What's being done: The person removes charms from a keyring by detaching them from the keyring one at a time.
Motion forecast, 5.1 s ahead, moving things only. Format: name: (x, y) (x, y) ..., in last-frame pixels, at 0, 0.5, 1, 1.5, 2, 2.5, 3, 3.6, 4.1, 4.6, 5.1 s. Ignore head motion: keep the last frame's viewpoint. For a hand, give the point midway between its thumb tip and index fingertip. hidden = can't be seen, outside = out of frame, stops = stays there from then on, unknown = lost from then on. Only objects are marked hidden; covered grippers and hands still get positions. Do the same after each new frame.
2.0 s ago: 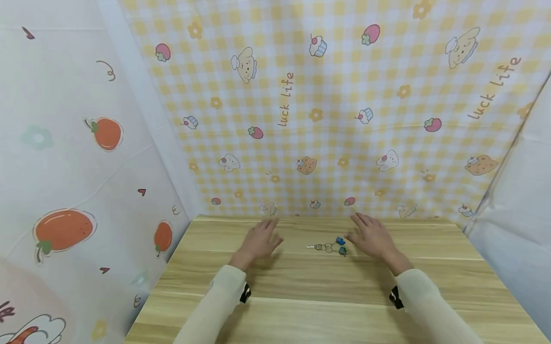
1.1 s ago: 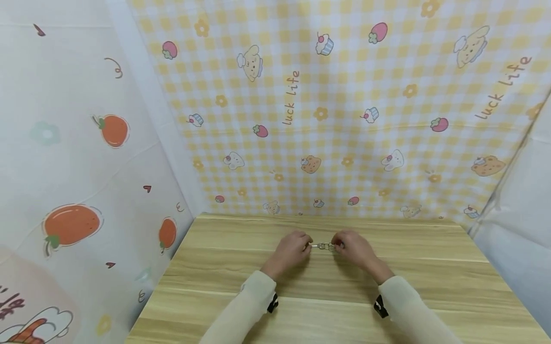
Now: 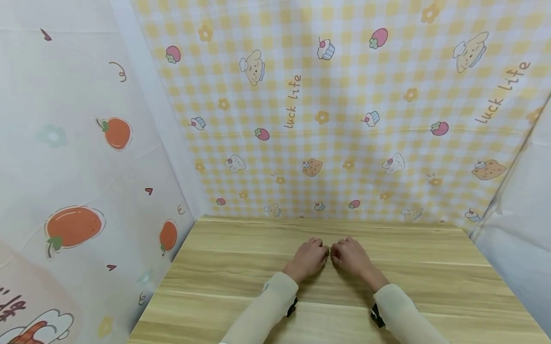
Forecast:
metal keyring with key and blue charm: (330, 250) (330, 252) (328, 255) (326, 254) (325, 256) (323, 253) (321, 255) stops
left hand: (324, 257) (324, 257) (319, 258) (319, 255) (320, 250) (320, 247) (320, 248) (315, 248) (318, 248) stops
right hand: (331, 259) (333, 260) (329, 257) (326, 251) (326, 247) (324, 246) (320, 247) (320, 250) stops

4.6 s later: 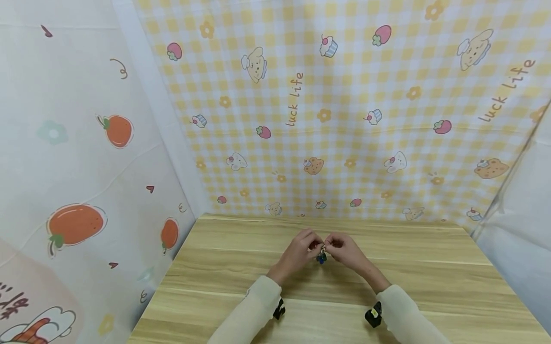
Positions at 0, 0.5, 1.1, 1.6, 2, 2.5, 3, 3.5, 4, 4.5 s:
green charm with small ring: (321, 258) (322, 261) (325, 261) (328, 264) (332, 264) (334, 261) (331, 260) (333, 261) (334, 260) (328, 263)

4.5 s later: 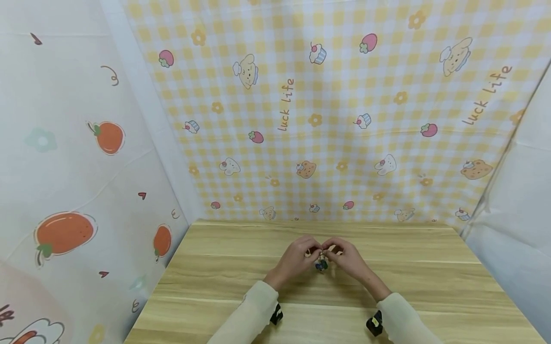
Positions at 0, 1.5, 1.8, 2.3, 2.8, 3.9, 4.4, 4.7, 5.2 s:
green charm with small ring: (322, 266) (323, 263) (323, 266) (320, 266) (318, 264) (319, 265) (317, 264) (317, 263) (324, 254)

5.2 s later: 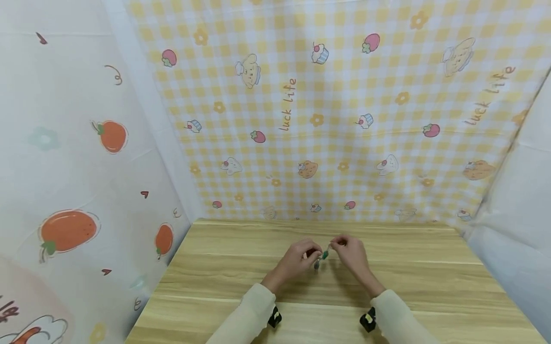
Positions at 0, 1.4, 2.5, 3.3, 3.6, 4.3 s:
metal keyring with key and blue charm: (317, 261) (310, 256) (304, 261) (304, 256) stops
green charm with small ring: (325, 254) (343, 244) (366, 243) (380, 248) stops
left hand: (319, 255) (310, 250) (303, 249) stops
right hand: (328, 246) (347, 235) (369, 233) (393, 240) (397, 241) (397, 245)

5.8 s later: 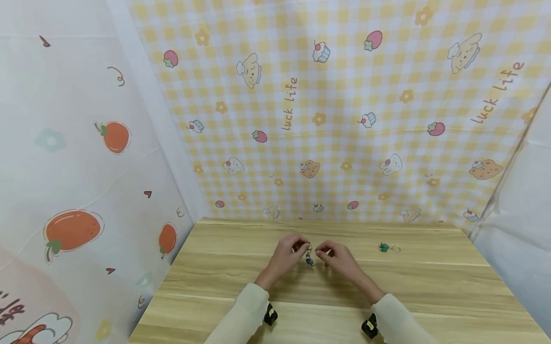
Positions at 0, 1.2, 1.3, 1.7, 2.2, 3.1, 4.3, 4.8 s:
metal keyring with key and blue charm: (309, 256) (318, 256) (318, 256) (318, 259) (317, 260) (318, 263) (317, 259) (316, 259)
left hand: (308, 247) (312, 249) (313, 249) (313, 253) stops

